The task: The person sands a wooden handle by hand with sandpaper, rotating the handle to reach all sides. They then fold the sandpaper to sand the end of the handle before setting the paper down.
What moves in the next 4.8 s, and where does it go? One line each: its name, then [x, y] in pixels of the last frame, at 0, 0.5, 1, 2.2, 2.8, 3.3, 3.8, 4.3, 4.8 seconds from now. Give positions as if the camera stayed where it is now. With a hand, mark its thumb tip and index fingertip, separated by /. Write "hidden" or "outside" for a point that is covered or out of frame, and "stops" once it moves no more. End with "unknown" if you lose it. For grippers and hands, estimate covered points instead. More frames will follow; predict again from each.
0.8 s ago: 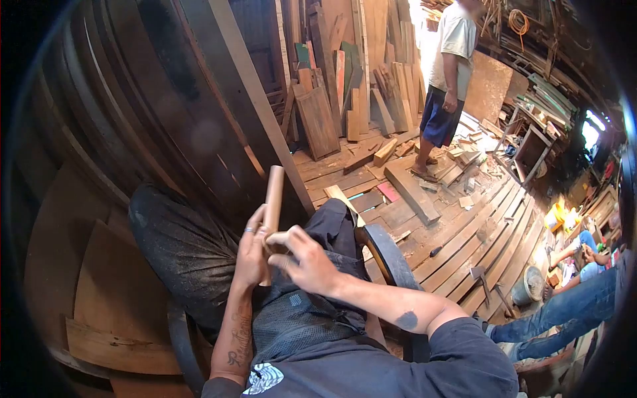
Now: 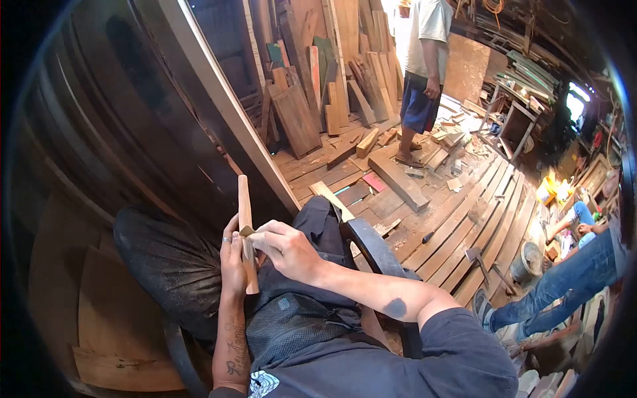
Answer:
small piece of sandpaper: [250, 236] [255, 247] [264, 241] [263, 231] [268, 229] [262, 230] [260, 237] [265, 229] [265, 231]
left hand: [233, 231]/[240, 214] [236, 233]/[242, 215] [241, 234]/[245, 219] [258, 245]/[256, 226] [259, 244]/[252, 224] [260, 247]/[253, 226] [255, 244]/[249, 224] [252, 241]/[243, 221] [250, 243]/[243, 223]
right hand: [259, 245]/[253, 239] [261, 261]/[259, 256] [263, 252]/[263, 240] [263, 248]/[263, 214] [269, 245]/[262, 215] stops

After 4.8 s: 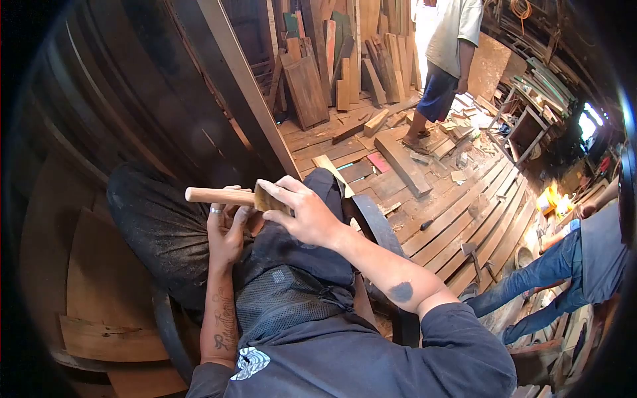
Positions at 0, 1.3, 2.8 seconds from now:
wooden handle: [241, 198] [254, 205] [267, 223]
small piece of sandpaper: [267, 198] [259, 195] [287, 222]
left hand: [249, 210]/[244, 188] [258, 216]/[256, 198] [252, 203]/[253, 198]
right hand: [267, 216]/[260, 180] [260, 218]/[259, 183] [288, 234]/[278, 214]

